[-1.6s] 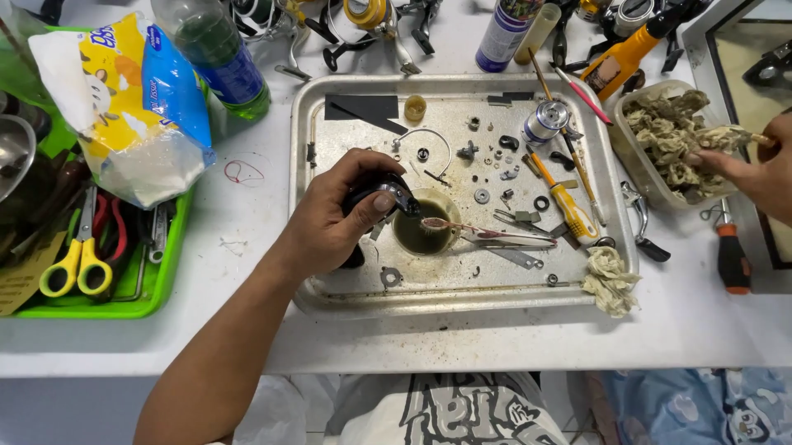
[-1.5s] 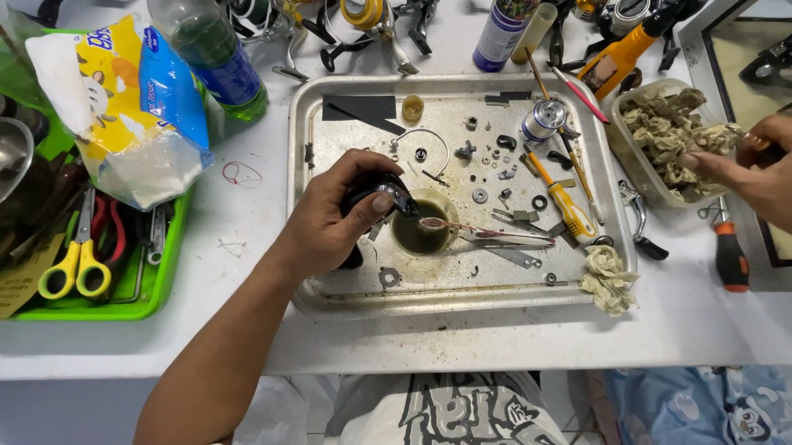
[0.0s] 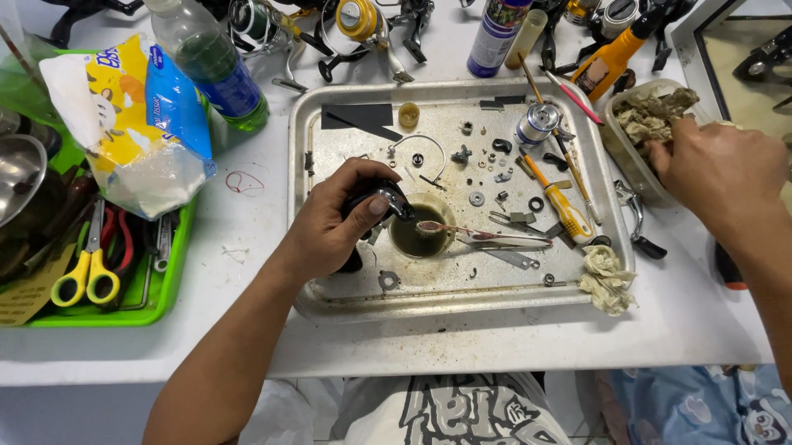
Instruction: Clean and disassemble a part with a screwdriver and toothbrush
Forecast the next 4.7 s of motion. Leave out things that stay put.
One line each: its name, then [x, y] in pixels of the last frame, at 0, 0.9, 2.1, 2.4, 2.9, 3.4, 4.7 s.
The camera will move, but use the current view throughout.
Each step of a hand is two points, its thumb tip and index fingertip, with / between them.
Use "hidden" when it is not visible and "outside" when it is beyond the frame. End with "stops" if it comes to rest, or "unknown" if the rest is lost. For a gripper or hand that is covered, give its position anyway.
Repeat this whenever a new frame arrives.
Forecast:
black fishing reel rotor: [381, 199] [316, 158] [335, 143] [340, 146] [379, 174] [396, 191] [414, 220]
small black and orange screwdriver: hidden [599, 177] [460, 283] [459, 282] [473, 283] [482, 283] [501, 217]
left hand: [384, 200]/[394, 180] [302, 131]/[308, 134] [364, 163]/[316, 150] [367, 167]/[323, 157] [396, 194]/[367, 164] [410, 210]/[388, 171] [423, 236]/[418, 195]
right hand: [648, 140]/[689, 148] [597, 203]/[596, 178] [452, 287]/[448, 277] [451, 288]/[449, 277] [460, 290]/[466, 276] [468, 293]/[475, 282] [487, 234]/[478, 211]

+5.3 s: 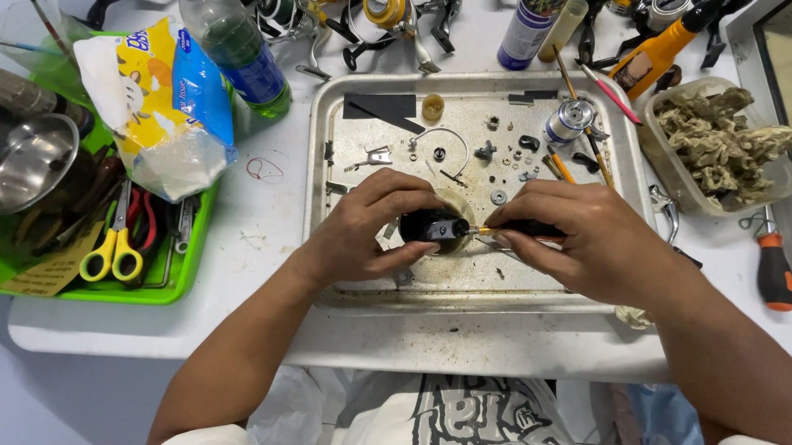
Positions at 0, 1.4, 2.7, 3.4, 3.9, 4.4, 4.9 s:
small black and orange screwdriver: [520, 227] [500, 249] [524, 246] [504, 248] [490, 247] [527, 227] [524, 230]
left hand: [434, 244]/[441, 201] [440, 252]/[459, 207] [431, 243]/[447, 209] [442, 257]/[460, 220] [440, 256]/[457, 218] [436, 246]/[438, 202] [441, 240]/[436, 203]
right hand: [498, 240]/[487, 223] [491, 260]/[489, 240] [511, 266]/[503, 243] [496, 259]/[500, 242] [486, 257]/[489, 242] [505, 248]/[501, 217] [501, 238]/[506, 220]

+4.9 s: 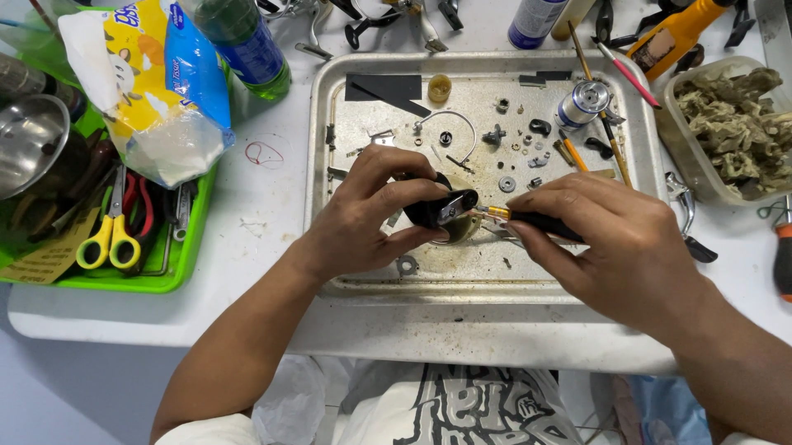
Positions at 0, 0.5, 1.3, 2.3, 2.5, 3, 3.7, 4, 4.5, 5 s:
black fishing reel rotor: [439, 208] [438, 199] [430, 181] [432, 194] [437, 198] [446, 203] [445, 200] [442, 195] [438, 191] [441, 189]
small black and orange screwdriver: [535, 220] [534, 221] [521, 203] [543, 211] [541, 211] [530, 216] [532, 214] [548, 211] [555, 210] outside
left hand: [446, 229]/[442, 190] [447, 224]/[444, 192] [451, 197]/[451, 190] [442, 209]/[434, 167] [451, 213]/[440, 173] [459, 220]/[457, 181] [458, 216]/[456, 178] [452, 211]/[446, 172] [447, 209]/[439, 169] [450, 203]/[441, 163]
right hand: [510, 228]/[516, 209] [502, 223]/[511, 209] [508, 193]/[506, 178] [520, 225]/[522, 197] [516, 222]/[521, 193] [511, 221]/[511, 200] [515, 216]/[518, 197] [524, 213]/[528, 191] [532, 211]/[527, 183] [770, 104]/outside

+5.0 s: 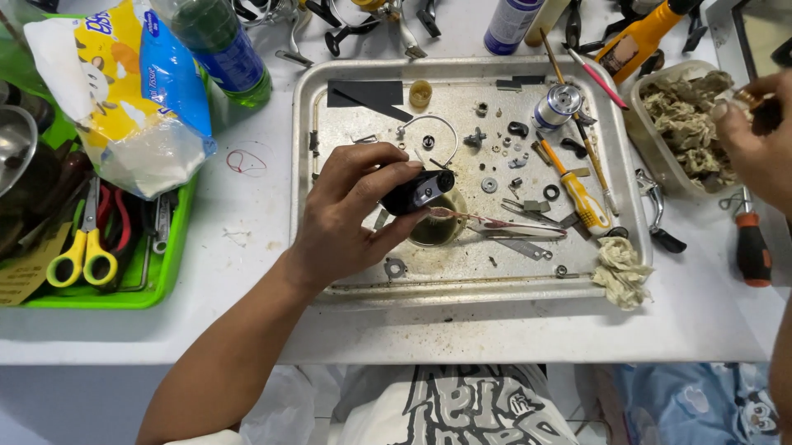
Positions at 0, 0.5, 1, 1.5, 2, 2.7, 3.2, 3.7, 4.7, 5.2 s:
small black and orange screwdriver: [762, 109] [709, 132] [732, 134] [751, 144] [740, 129] hidden hidden [695, 156] [581, 192] [571, 167]
left hand: [425, 205]/[414, 166] [421, 205]/[409, 163] [420, 203]/[406, 162] [419, 202]/[408, 160] [421, 204]/[410, 162] [421, 203]/[408, 162] [420, 202]/[408, 160] [421, 202]/[409, 159] [421, 216]/[410, 168] [424, 225]/[414, 173]
right hand: [715, 105]/[745, 91] [678, 134]/[730, 133] [670, 147]/[736, 155] [702, 142]/[721, 146] [701, 144]/[746, 134] [698, 137]/[737, 162] [704, 142]/[759, 173] [643, 190]/[675, 195] [550, 217]/[570, 217] [559, 177]/[570, 154]

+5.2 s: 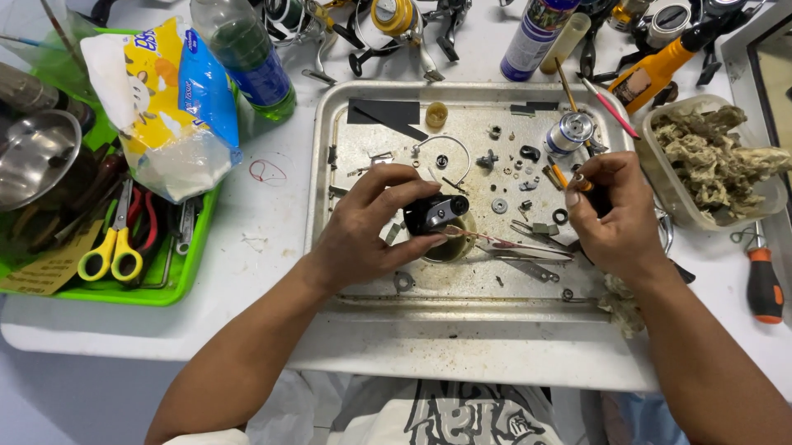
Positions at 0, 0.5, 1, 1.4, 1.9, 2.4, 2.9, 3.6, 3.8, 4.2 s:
black fishing reel rotor: [433, 213] [434, 221] [436, 221] [439, 223] [437, 231] [439, 236] [439, 229] stops
small black and orange screwdriver: [587, 188] [560, 201] [541, 226] [540, 223] [548, 216] [546, 225] [541, 237] [532, 230] [547, 215] [544, 225]
left hand: [440, 238]/[433, 186] [434, 236]/[435, 193] [436, 237]/[438, 195] [438, 239]/[441, 196] [436, 242]/[446, 200] [433, 248]/[449, 205] [438, 245]/[443, 201] [438, 234]/[446, 205] [439, 234]/[441, 200] [440, 237]/[444, 196]
right hand: [574, 197]/[586, 176] [547, 211]/[538, 182] [533, 231]/[526, 211] [532, 228]/[523, 211] [531, 229]/[516, 220] [538, 238]/[524, 231] [534, 240]/[531, 222] [516, 238]/[512, 215] [536, 235]/[523, 209] [529, 232]/[527, 208]

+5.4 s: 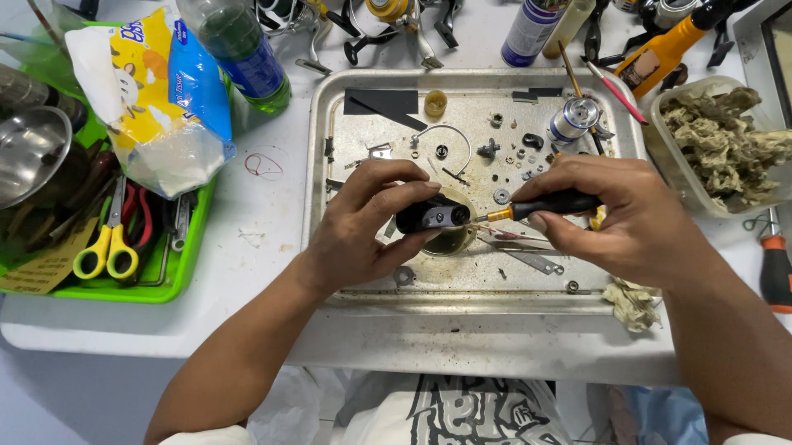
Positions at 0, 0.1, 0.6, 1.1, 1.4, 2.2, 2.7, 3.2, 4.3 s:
black fishing reel rotor: [431, 215] [430, 213] [435, 219] [438, 230] [436, 230] [430, 217] [431, 213] stops
small black and orange screwdriver: [542, 205] [549, 205] [533, 223] [526, 227] [525, 222] [528, 208] [555, 208] [545, 223] [534, 218]
left hand: [435, 229]/[433, 186] [431, 226]/[431, 183] [438, 228]/[447, 191] [437, 238]/[456, 205] [438, 239]/[454, 207] [428, 227]/[443, 189] [425, 226]/[440, 179] [448, 248]/[426, 193] [450, 241]/[430, 197]
right hand: [533, 226]/[518, 199] [537, 223]/[527, 192] [512, 231]/[511, 209] [510, 241]/[502, 219] [511, 238]/[498, 218] [520, 222]/[504, 205] [539, 224]/[540, 191] [528, 231]/[538, 207] [515, 225]/[524, 201]

